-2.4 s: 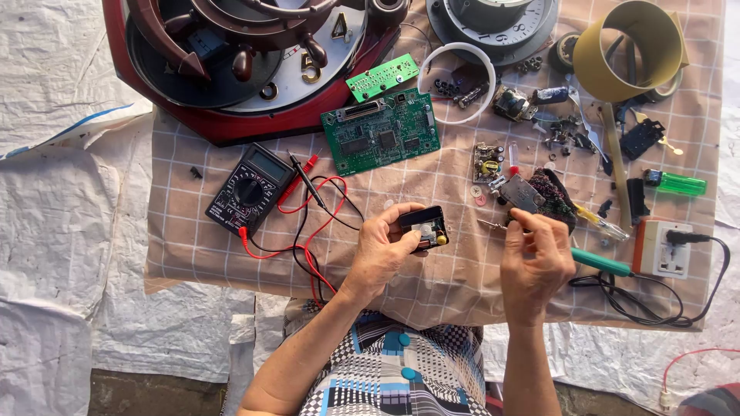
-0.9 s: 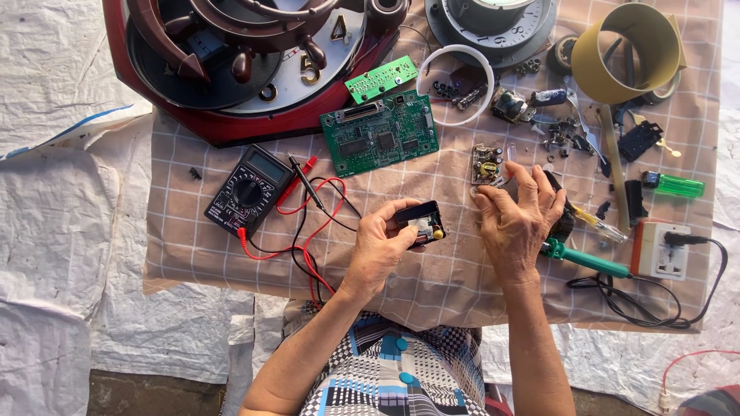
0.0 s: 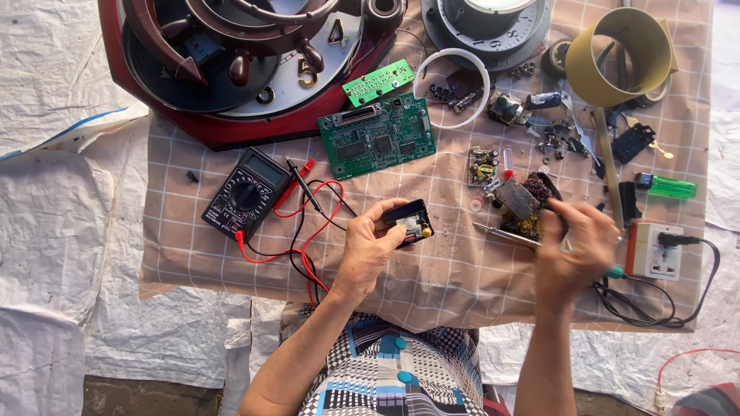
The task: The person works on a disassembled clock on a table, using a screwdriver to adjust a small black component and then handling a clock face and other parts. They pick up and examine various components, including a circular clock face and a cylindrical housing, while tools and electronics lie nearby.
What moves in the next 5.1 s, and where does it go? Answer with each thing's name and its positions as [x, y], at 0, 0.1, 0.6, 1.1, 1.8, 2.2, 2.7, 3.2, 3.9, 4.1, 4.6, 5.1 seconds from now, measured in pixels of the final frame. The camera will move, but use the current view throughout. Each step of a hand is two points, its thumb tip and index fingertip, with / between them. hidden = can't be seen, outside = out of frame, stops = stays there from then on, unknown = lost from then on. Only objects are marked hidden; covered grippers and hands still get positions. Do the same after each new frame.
small black clock movement: [407, 223] [407, 224] [422, 232] [423, 233] [445, 251] stops
green-handled soldering iron: [536, 245] [536, 245] [572, 233] [597, 254] [647, 292] [621, 284] [609, 276] [606, 293] [598, 290] [597, 289] [565, 239] [548, 250]
left hand: [405, 233]/[408, 203] [403, 233]/[406, 203] [417, 244]/[422, 210] [418, 244]/[422, 210] [439, 264]/[446, 226] [436, 263]/[442, 225] [435, 262]/[442, 225] [436, 265]/[442, 227] [435, 264]/[442, 227] [435, 264]/[444, 228] [433, 255]/[438, 223] [434, 263]/[440, 223]
right hand: [551, 208]/[556, 203] [576, 233]/[583, 229] [532, 226]/[560, 225] [571, 246]/[595, 268] [583, 296]/[588, 270] [575, 291]/[584, 267] [566, 286]/[574, 265] [575, 298]/[581, 275] [573, 296]/[579, 274] [569, 296]/[575, 274] [550, 232]/[547, 216] [519, 258]/[523, 268]

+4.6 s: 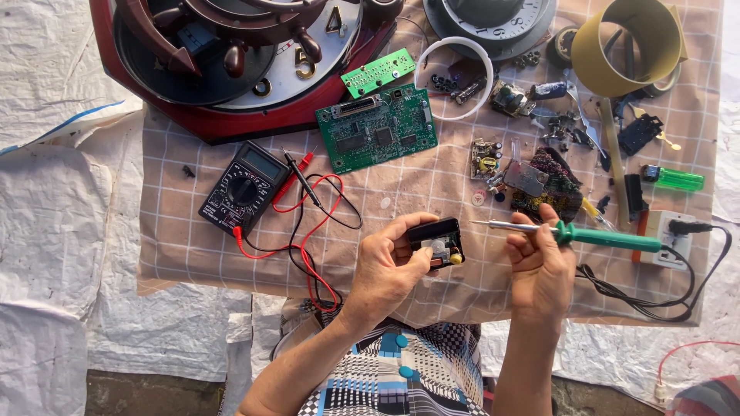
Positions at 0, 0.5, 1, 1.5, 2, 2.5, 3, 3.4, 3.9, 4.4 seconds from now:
small black clock movement: [437, 244] [441, 243] [440, 247] [442, 246] [438, 244] [431, 238] [426, 233] stops
green-handled soldering iron: [568, 233] [550, 244] stops
left hand: [432, 250]/[437, 217] [433, 258]/[438, 218] [434, 265]/[442, 224] [436, 262]/[445, 224] [433, 252]/[439, 221] [427, 246]/[432, 217] [422, 238]/[424, 211] stops
right hand: [551, 226]/[549, 210] [520, 253]/[523, 263] [459, 264]/[471, 255] [462, 254]/[463, 246] [472, 249]/[461, 243] [455, 235]/[446, 241] [488, 201]/[491, 198] [479, 198]/[488, 191] [481, 203]/[489, 193] [468, 227]/[469, 224]

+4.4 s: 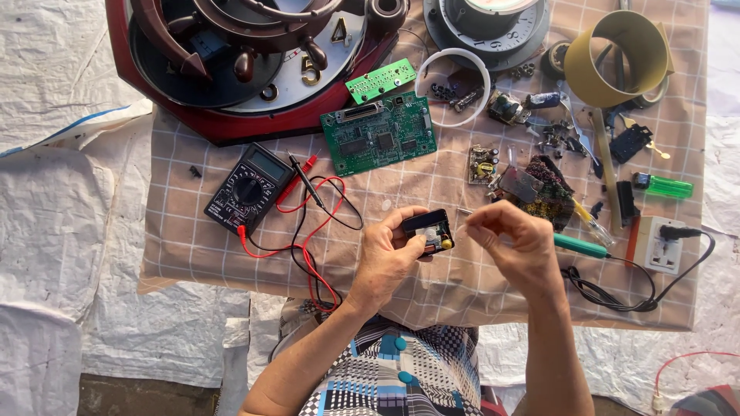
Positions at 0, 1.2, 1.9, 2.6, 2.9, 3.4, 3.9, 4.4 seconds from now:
left hand: [425, 237]/[426, 210] [427, 238]/[430, 210] [428, 237]/[429, 210] [430, 239]/[431, 212] [430, 240]/[432, 212] [430, 247]/[433, 211] [420, 228]/[427, 207] [408, 214]/[433, 212]
right hand: [467, 228]/[468, 225] [451, 229]/[460, 215] [446, 239]/[457, 235] [440, 236]/[450, 228] [439, 237]/[449, 228] [504, 249]/[507, 241] [549, 206]/[557, 195] [525, 204]/[546, 177]

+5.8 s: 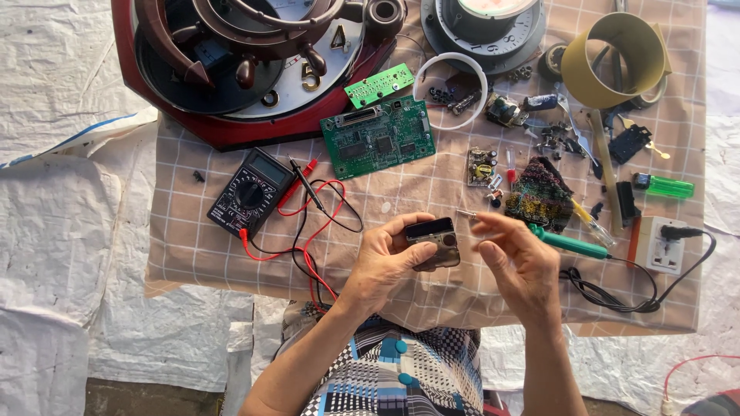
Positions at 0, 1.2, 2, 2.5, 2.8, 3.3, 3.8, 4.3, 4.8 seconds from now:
small black clock movement: [432, 243] [441, 258] [426, 245] [426, 248] [428, 259] [447, 267] [464, 279] [469, 288] [471, 284]
smoky translucent plastic cover: [436, 251] [440, 266] [425, 249] [426, 245] [428, 254] [447, 262] [462, 271] hidden hidden
left hand: [434, 243]/[430, 216] [433, 282]/[430, 234] [411, 243]/[419, 217] [412, 239]/[426, 234] [416, 241]/[428, 239] [445, 271]/[447, 247] [453, 295]/[458, 260] [456, 297]/[462, 274] [455, 291]/[458, 270]
right hand: [483, 244]/[479, 218] [452, 272]/[454, 255] [482, 268]/[442, 247] [446, 273]/[462, 236] [442, 274]/[443, 248] [442, 277]/[453, 261] [459, 298]/[472, 266] [465, 303]/[478, 282] [463, 297]/[475, 277]

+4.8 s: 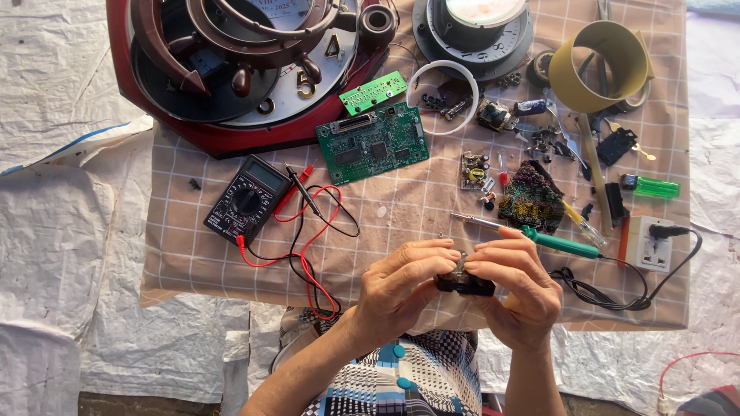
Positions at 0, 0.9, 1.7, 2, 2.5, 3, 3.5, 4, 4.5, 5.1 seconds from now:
small black clock movement: [465, 281] [462, 283] [471, 279] [473, 292] [474, 298] [464, 271] [455, 276] [440, 256] [433, 258] [421, 248]
smoky translucent plastic cover: hidden hidden hidden hidden [474, 290] [461, 281] [453, 286] [439, 265] [435, 264] [422, 247]
left hand: [450, 288]/[452, 266] [449, 287]/[454, 268] [458, 287]/[462, 264] [465, 294]/[471, 276] [417, 263]/[455, 262] [449, 291]/[441, 230] [451, 289]/[449, 273] [433, 263]/[436, 248] [430, 253]/[426, 243] [411, 234]/[420, 237]
right hand: [457, 294]/[469, 274] [450, 291]/[463, 274] [463, 297]/[476, 270] [468, 295]/[477, 286] [497, 320]/[500, 310] [507, 317]/[498, 242] [465, 288]/[449, 278] [450, 263]/[435, 251] [476, 257]/[431, 255] [487, 258]/[439, 269]

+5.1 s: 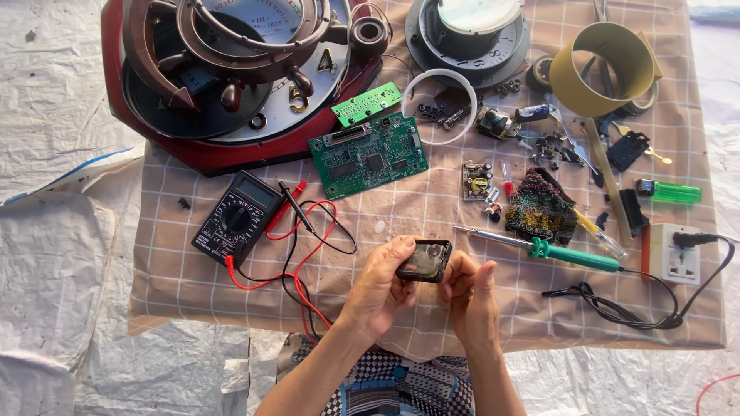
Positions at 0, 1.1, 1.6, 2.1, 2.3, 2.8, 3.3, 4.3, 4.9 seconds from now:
small black clock movement: [423, 260] [455, 278] [446, 275] [440, 272] [445, 272] [446, 260] [457, 260] [462, 260] [447, 256]
smoky translucent plastic cover: [424, 259] [456, 286] [447, 283] [443, 279] [447, 279] [449, 267] [455, 267] [460, 268] [445, 263]
round disc with white face and black back: [479, 10] [479, 10] [479, 10] [479, 10] [479, 10] [479, 10] [479, 10] outside [422, 55]
left hand: [411, 243]/[421, 247] [454, 292]/[453, 265] [444, 282]/[444, 265] [435, 279]/[437, 261] [439, 277]/[442, 261] [440, 270]/[439, 252] [422, 195]/[421, 171] outside [393, 72]/[398, 72]
right hand: [497, 268]/[444, 284] [483, 274]/[457, 287] [469, 269]/[449, 284] [461, 275]/[436, 272] [463, 274]/[442, 280] [473, 273]/[450, 246] [467, 271]/[464, 248] [469, 271]/[467, 249] [451, 269]/[457, 243]

